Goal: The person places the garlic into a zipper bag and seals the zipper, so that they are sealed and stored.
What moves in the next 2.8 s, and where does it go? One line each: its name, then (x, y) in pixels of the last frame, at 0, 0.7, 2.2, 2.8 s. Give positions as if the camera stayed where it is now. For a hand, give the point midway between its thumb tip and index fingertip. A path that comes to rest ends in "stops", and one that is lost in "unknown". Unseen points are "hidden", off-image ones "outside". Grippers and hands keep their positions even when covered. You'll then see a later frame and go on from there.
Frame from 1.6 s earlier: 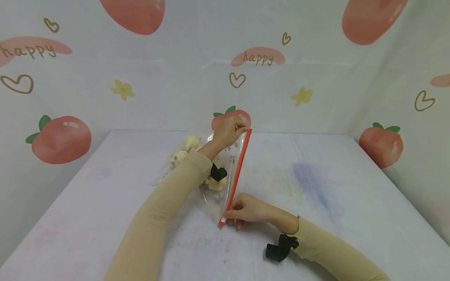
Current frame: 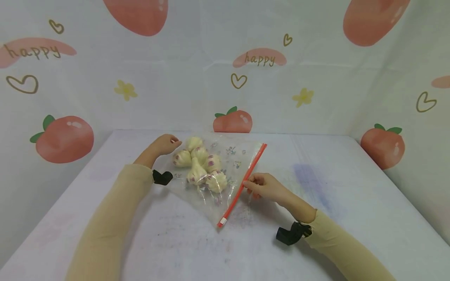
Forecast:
clear zipper bag of garlic with red seal: (213, 173) (214, 170) (222, 174) (223, 175)
left hand: (177, 142) (174, 159) (176, 178) (173, 180)
right hand: (243, 189) (250, 178) (265, 184) (268, 188)

